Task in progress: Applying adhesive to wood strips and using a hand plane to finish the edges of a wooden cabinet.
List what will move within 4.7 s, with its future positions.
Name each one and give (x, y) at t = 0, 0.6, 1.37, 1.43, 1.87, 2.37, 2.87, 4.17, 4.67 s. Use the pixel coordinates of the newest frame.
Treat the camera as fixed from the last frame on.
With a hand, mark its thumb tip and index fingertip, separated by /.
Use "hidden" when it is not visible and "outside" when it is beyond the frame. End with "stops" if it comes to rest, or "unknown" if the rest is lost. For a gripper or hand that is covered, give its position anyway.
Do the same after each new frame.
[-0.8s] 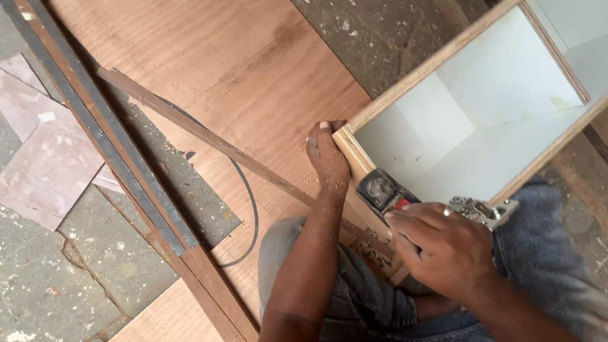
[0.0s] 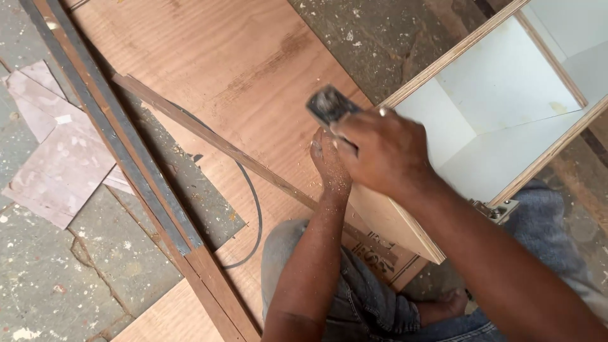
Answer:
metal hand plane with red trim: (347, 123) (373, 170) (359, 147) (334, 111) (396, 110) hidden hidden (396, 206) (399, 214)
left hand: (332, 126)/(341, 127) (327, 126)/(342, 127) (331, 133)/(346, 137) (332, 134)/(346, 139) (327, 129)/(345, 131) (358, 136)/(360, 137) (331, 150)/(344, 145) (317, 132)/(341, 126) (318, 132)/(341, 126)
right hand: (343, 143)/(343, 129) (373, 191)/(368, 179) (360, 168)/(356, 157) (339, 139)/(336, 127) (395, 102)/(400, 83) outside (607, 173)/(582, 138) (388, 225)/(390, 207) (389, 221)/(389, 206)

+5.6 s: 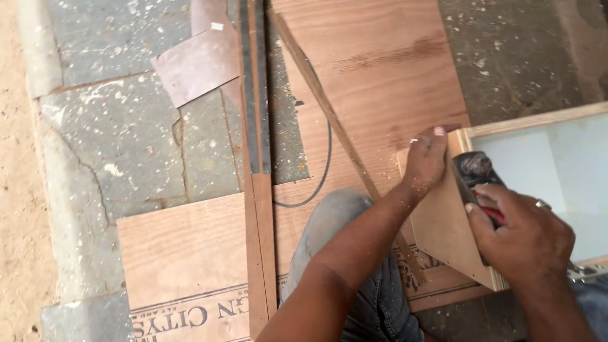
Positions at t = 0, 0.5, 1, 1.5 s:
metal hand plane with red trim: (486, 195) outside outside outside
left hand: (440, 126)/(456, 128) (445, 133)/(459, 128) (425, 124)/(420, 113) (406, 311)/(411, 284)
right hand: (476, 208)/(485, 189) outside outside outside

